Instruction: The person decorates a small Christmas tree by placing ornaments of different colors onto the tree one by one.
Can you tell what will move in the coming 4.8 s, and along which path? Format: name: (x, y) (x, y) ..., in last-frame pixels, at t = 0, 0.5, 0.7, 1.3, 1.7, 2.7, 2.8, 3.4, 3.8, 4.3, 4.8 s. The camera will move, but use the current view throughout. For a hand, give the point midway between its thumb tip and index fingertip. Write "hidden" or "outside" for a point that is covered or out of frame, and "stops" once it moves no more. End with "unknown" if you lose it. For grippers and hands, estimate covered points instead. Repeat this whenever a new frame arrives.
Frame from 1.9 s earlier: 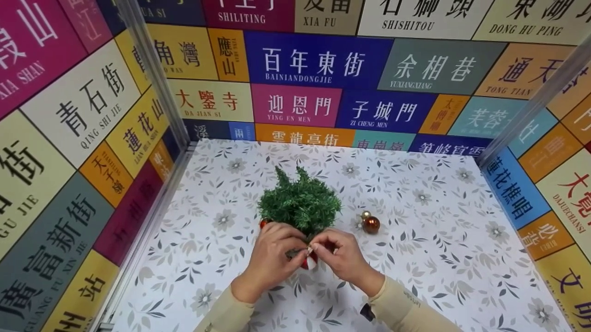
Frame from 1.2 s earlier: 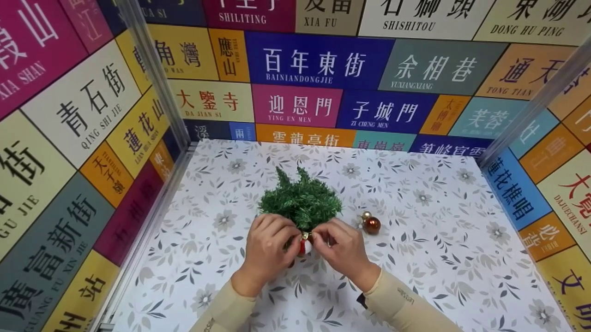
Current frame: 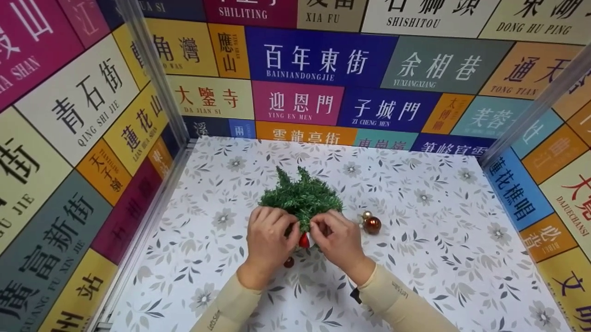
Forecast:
left hand: (302, 216) (302, 220) (299, 220) (287, 216) (287, 217) (285, 216) (285, 216) (285, 216) (286, 216) (284, 216) (279, 214)
right hand: (318, 219) (319, 221) (320, 221) (339, 230) (343, 234) (352, 238) (353, 238) (387, 222) (380, 220) stops

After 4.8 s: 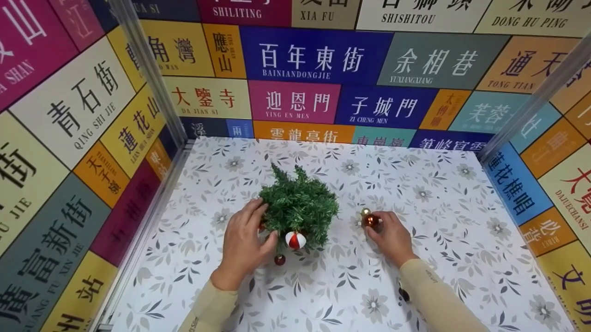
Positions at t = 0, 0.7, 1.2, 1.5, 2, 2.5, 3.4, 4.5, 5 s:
shiny bronze ball ornament: (370, 221) (371, 222) (371, 221) (372, 221) (371, 222) (371, 221) (371, 223) (340, 247) (330, 251)
right hand: (374, 218) (374, 217) (374, 218) (374, 218) (375, 218) (377, 218) (376, 220) (348, 243) (339, 247)

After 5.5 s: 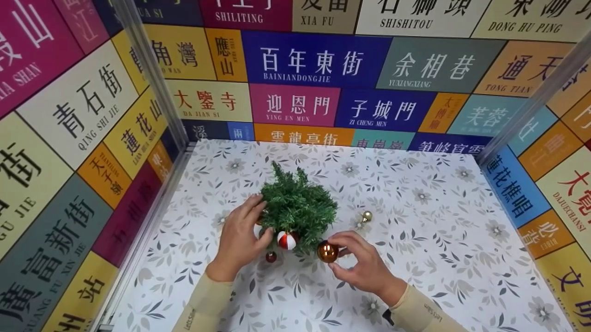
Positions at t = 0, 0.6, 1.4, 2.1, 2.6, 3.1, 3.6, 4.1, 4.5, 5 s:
shiny bronze ball ornament: (328, 251) (326, 251) (326, 253) (324, 257) (321, 262) (314, 269) (314, 267) (312, 267) stops
left hand: (274, 210) (275, 211) (310, 241) (312, 242) (307, 246) (316, 250) (317, 250) (317, 249) (317, 249) (307, 250)
right hand: (336, 248) (334, 247) (335, 248) (333, 252) (329, 256) (321, 256) (318, 257) (317, 254) (317, 256) (318, 250)

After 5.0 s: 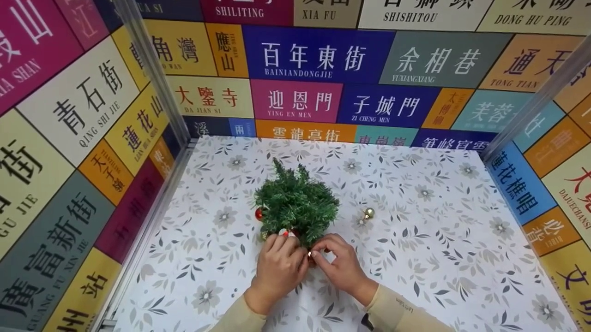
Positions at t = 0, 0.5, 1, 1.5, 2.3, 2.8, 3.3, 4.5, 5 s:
right hand: (319, 247) (320, 242) (321, 238) (319, 235) (315, 240) (315, 242) (316, 251) (316, 245) (322, 244)

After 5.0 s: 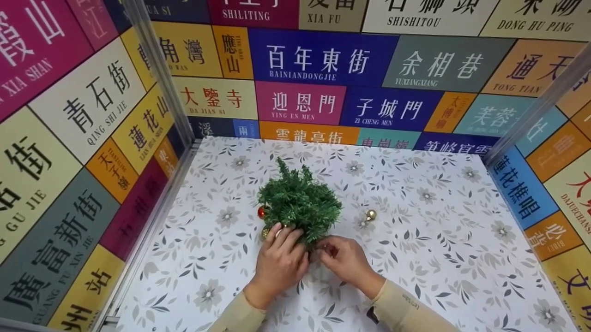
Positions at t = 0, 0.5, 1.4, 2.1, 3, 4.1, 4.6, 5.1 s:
left hand: (309, 244) (306, 244) (282, 219) (284, 204) stops
right hand: (324, 245) (330, 243) (338, 241) (345, 240) (382, 214) (377, 210) stops

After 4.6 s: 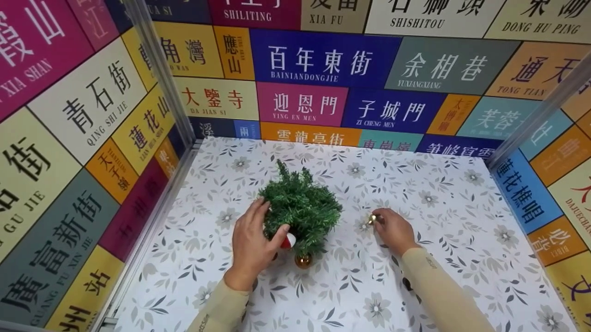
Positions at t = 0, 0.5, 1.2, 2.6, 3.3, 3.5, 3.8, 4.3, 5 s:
small gold ball ornament: (373, 219) (373, 218) (373, 218) (374, 218) (364, 227) (360, 230) (352, 234) (339, 242) (325, 246)
left hand: (283, 209) (281, 207) (278, 205) (279, 206) (279, 206) (280, 206) (281, 207) (287, 212) (317, 245)
right hand: (378, 214) (379, 214) (378, 213) (379, 214) (371, 224) (367, 227) (359, 230) (346, 236) (332, 239)

